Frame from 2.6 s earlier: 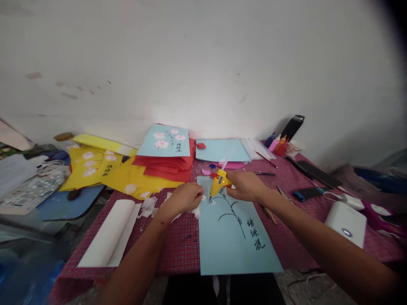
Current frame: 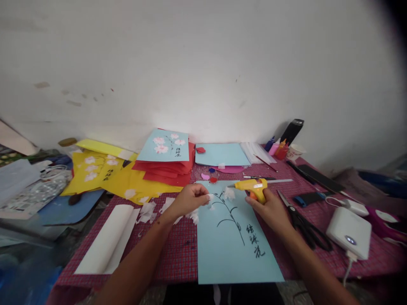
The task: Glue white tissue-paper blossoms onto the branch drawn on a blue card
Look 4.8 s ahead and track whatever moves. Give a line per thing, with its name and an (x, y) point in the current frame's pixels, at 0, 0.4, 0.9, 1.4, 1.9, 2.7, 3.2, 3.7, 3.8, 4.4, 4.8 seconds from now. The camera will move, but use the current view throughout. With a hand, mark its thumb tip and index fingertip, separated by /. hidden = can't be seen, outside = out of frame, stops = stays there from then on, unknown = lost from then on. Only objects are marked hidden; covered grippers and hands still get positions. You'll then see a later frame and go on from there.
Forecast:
yellow hot glue gun: (254, 186) (234, 181) (224, 185) (226, 187) (224, 189) (270, 185) stops
white tissue-paper petal: (211, 198) (217, 202) (218, 204) (219, 202) (217, 200) (210, 202) (211, 204) stops
left hand: (211, 197)/(208, 199) (217, 204)/(215, 205) (216, 206)/(217, 208) (219, 205)/(220, 201) (218, 205)/(217, 203) (206, 199)/(211, 203) (208, 201)/(215, 203) (211, 201)/(216, 205) (211, 201)/(216, 205) (201, 196)/(209, 196) (193, 203)/(197, 207)
right hand: (248, 199)/(258, 201) (225, 195)/(230, 197) (218, 201)/(221, 202) (220, 205)/(222, 204) (218, 206)/(220, 204) (256, 193)/(259, 195) stops

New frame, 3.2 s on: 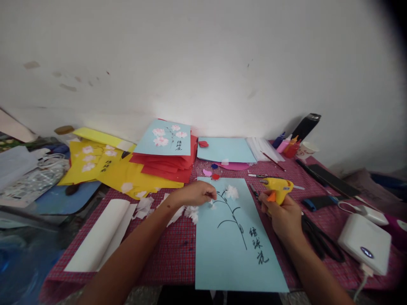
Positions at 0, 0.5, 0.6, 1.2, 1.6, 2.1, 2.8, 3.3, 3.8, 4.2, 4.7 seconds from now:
white tissue-paper petal: hidden hidden hidden hidden hidden (193, 209) (196, 207) (199, 190) stops
left hand: (209, 199)/(216, 202) (212, 200)/(217, 204) (212, 200)/(218, 204) (201, 194)/(210, 195) (193, 202)/(197, 205) (190, 206)/(194, 210) (195, 206)/(197, 211) (196, 197)/(198, 200) (198, 197)/(199, 198) (199, 200)/(201, 199) (196, 198)/(201, 198)

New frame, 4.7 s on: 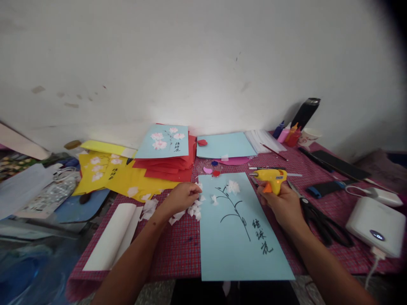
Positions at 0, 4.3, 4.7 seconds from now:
white tissue-paper petal: (200, 186) (212, 199) (213, 200)
left hand: (197, 196)/(202, 196) (212, 200)/(211, 202) (212, 200)/(214, 200)

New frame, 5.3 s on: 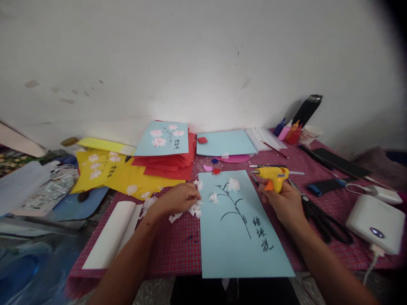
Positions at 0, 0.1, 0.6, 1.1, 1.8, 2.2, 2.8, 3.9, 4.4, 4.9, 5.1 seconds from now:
yellow hot glue gun: (274, 175) (274, 175) (274, 176) (268, 172) (223, 182) (220, 184) (224, 180) (269, 173) (273, 178) stops
white tissue-paper petal: hidden (199, 203) (201, 193) (211, 195) (216, 201) (216, 201) (218, 198) (208, 199) (208, 200) (211, 199) (211, 199)
left hand: (197, 200)/(201, 202) (197, 201)/(202, 203) (199, 197)/(202, 199) (210, 195)/(209, 195) (216, 201)/(215, 203) (214, 201)/(215, 204) (216, 202)/(219, 200) (203, 196)/(207, 201) (202, 202)/(204, 207) (206, 200)/(208, 205) (208, 200)/(209, 205)
right hand: (262, 185)/(264, 187) (261, 185)/(264, 187) (262, 186)/(264, 188) (255, 184)/(259, 185) (218, 201)/(221, 200) (215, 205)/(218, 202) (217, 197)/(220, 198) (258, 187)/(260, 189) (260, 186)/(264, 191) stops

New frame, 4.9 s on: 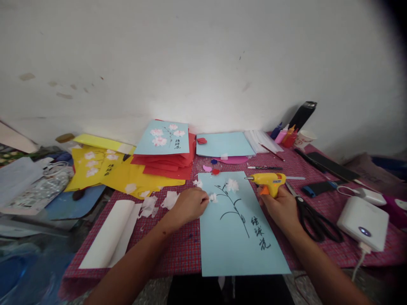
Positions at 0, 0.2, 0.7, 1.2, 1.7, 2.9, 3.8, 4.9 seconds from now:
yellow hot glue gun: (270, 180) (269, 181) (268, 181) (267, 182) (267, 182) (264, 182) (238, 208) (231, 204)
left hand: (206, 200)/(208, 205) (208, 200)/(209, 204) (208, 201)/(210, 204) (210, 200)/(211, 203) (204, 200)/(208, 200) (198, 203)/(202, 207) (196, 209)/(196, 214) (195, 209)/(195, 213)
right hand: (259, 188)/(261, 194) (258, 189)/(261, 194) (257, 190)/(261, 195) (257, 191)/(261, 195) (258, 191)/(261, 195) (258, 191)/(263, 196) (243, 214)/(250, 211) (240, 212)/(245, 209)

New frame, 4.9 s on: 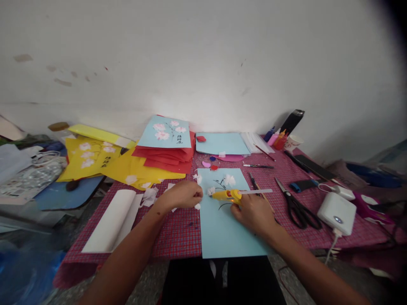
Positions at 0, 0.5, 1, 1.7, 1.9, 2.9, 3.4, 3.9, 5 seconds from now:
yellow hot glue gun: (229, 196) (228, 196) (233, 194) (236, 191) (236, 191) (268, 171) (267, 177) stops
white tissue-paper petal: hidden hidden hidden hidden hidden hidden hidden (203, 194) (213, 191)
left hand: (197, 199)/(195, 203) (197, 199)/(195, 203) (198, 199)/(198, 203) (198, 199)/(199, 202) (199, 199)/(199, 202) (198, 199)/(198, 203) (198, 198)/(199, 202) (203, 194)/(206, 194) (209, 200)/(215, 187)
right hand: (237, 203)/(241, 201) (236, 203)/(241, 201) (242, 202)/(244, 200) (244, 199)/(248, 197) (245, 199)/(248, 197) (265, 184)/(268, 181) (272, 186)/(271, 191) (257, 187)/(255, 188) (215, 191)/(216, 194)

